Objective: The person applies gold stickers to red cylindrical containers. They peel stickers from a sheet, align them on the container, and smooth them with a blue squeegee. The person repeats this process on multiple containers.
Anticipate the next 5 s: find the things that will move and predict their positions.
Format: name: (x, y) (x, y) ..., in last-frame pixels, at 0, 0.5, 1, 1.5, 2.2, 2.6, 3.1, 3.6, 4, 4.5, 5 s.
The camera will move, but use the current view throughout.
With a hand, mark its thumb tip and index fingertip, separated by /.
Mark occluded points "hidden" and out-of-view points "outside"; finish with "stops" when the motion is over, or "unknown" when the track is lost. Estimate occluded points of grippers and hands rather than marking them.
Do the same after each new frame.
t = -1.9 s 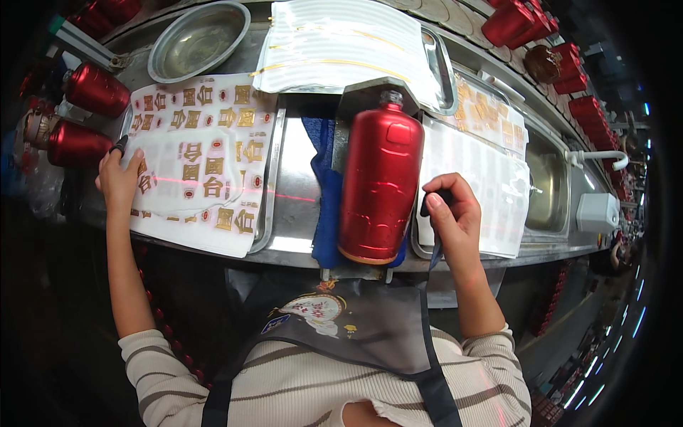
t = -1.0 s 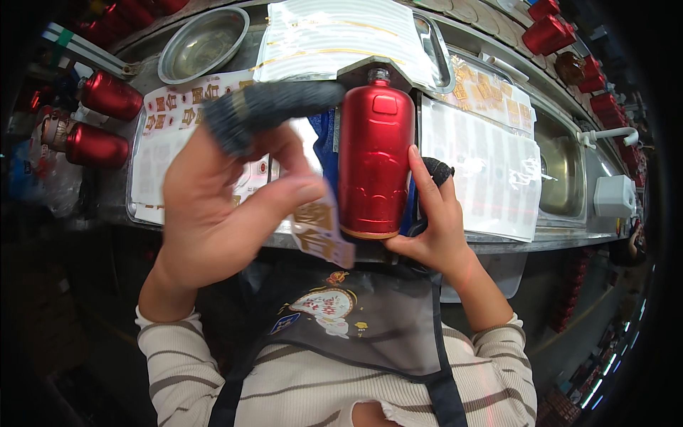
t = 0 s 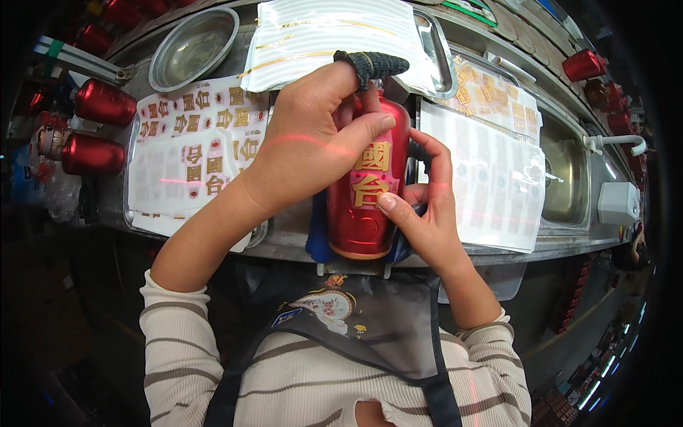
blue squeegee: (403, 237) hidden hidden hidden (426, 201) (411, 196) (414, 186) (412, 196) (415, 245) (409, 244) (400, 249)
left hand: (380, 118)/(376, 97) (361, 171)/(326, 111) (374, 191)/(345, 127) (373, 188)/(345, 132) (363, 134)/(342, 99) (366, 112)/(359, 96) (376, 100)/(364, 98) (381, 108)/(356, 103) (363, 187)/(339, 138) (356, 187)/(334, 134) (367, 189)/(342, 144)
right hand: (381, 196)/(411, 134) (384, 189)/(395, 121) (379, 187)/(376, 118) (377, 184)/(375, 116) (407, 131)/(408, 95) (388, 126)/(393, 107) (392, 115)/(393, 105) (385, 126)/(391, 103) (398, 181)/(418, 125) (390, 184)/(416, 124) (385, 183)/(415, 123)

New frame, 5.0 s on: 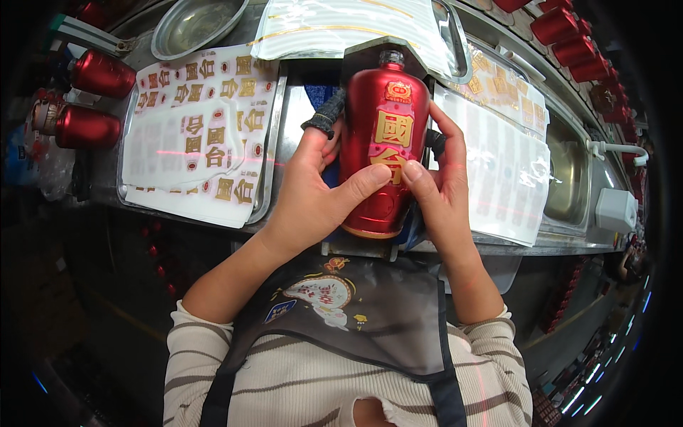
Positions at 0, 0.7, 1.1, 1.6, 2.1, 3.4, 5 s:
blue squeegee: (412, 231) (413, 220) (437, 197) (412, 77) (440, 89) (427, 221) (468, 133)
left hand: (383, 165)/(356, 118) (391, 139)/(363, 106) (363, 127)/(353, 108) (379, 177)/(353, 118) (382, 175)/(358, 116) (367, 189)/(371, 157) (378, 182)/(377, 151)
right hand: (401, 161)/(432, 105) (404, 143)/(429, 106) (445, 124)/(433, 111) (414, 80)/(422, 52) (444, 83)/(459, 64) (422, 167)/(427, 169) (466, 130)/(485, 98)

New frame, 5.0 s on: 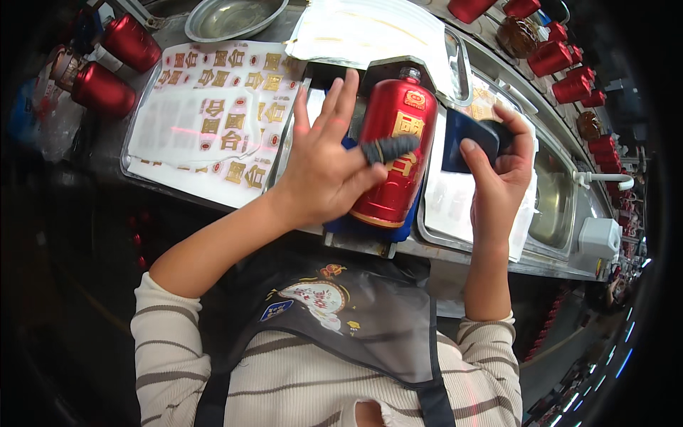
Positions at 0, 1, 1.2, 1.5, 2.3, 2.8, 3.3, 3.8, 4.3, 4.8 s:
blue squeegee: (467, 143) (434, 193) (447, 184) (450, 192) (505, 261) (510, 285) stops
translucent white cover sheet: (461, 197) (461, 197) (461, 197) (461, 197) (461, 197) (513, 202) (501, 204) (498, 203) (499, 203) (472, 193)
left hand: (388, 177)/(388, 152) (387, 151)/(376, 118) (386, 151)/(375, 117) (344, 138)/(335, 108) (376, 195)/(390, 150) (487, 256)/(490, 247) (518, 247)/(517, 244) (519, 242)/(513, 237) (520, 244)/(512, 234) (530, 183)/(531, 166)
right hand: (466, 139)/(484, 114) (438, 180)/(453, 176) (440, 176)/(455, 173) (455, 179)/(465, 168) (521, 232)/(533, 224) (525, 251)/(525, 241) (513, 258)/(518, 250) (515, 257)/(522, 246) (515, 255)/(521, 245) (522, 258)/(532, 248)

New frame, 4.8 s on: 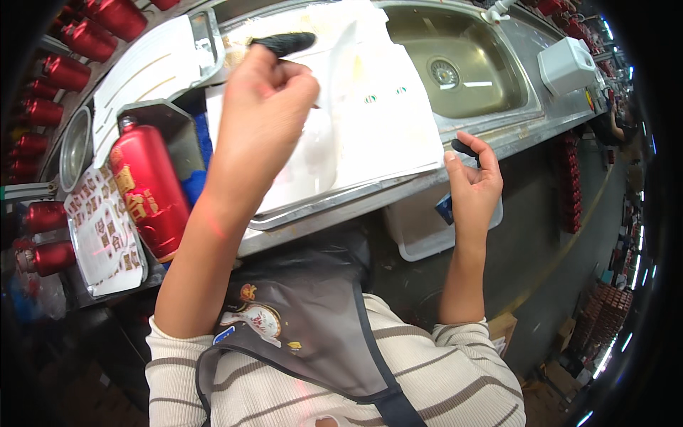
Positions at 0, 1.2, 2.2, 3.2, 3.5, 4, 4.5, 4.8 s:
blue squeegee: (446, 208) (485, 214) (461, 152) (225, 262) (247, 251) (249, 234) stops
gold strip sticker with green emblem: (401, 91) (401, 91) (420, 90) (168, 216) (182, 229) (189, 215) stops
left hand: (311, 78)/(309, 55) (80, 207)/(85, 194) (88, 206)/(92, 194) (134, 229)/(136, 200) (143, 242)/(137, 228) (149, 223)/(143, 215) (151, 223)/(144, 220) (152, 223)/(146, 220)
right hand: (442, 158)/(454, 135) (495, 186)/(496, 186) (435, 117)/(439, 120) (177, 205)/(188, 191) (201, 219)/(212, 214) (206, 199)/(214, 197) stops

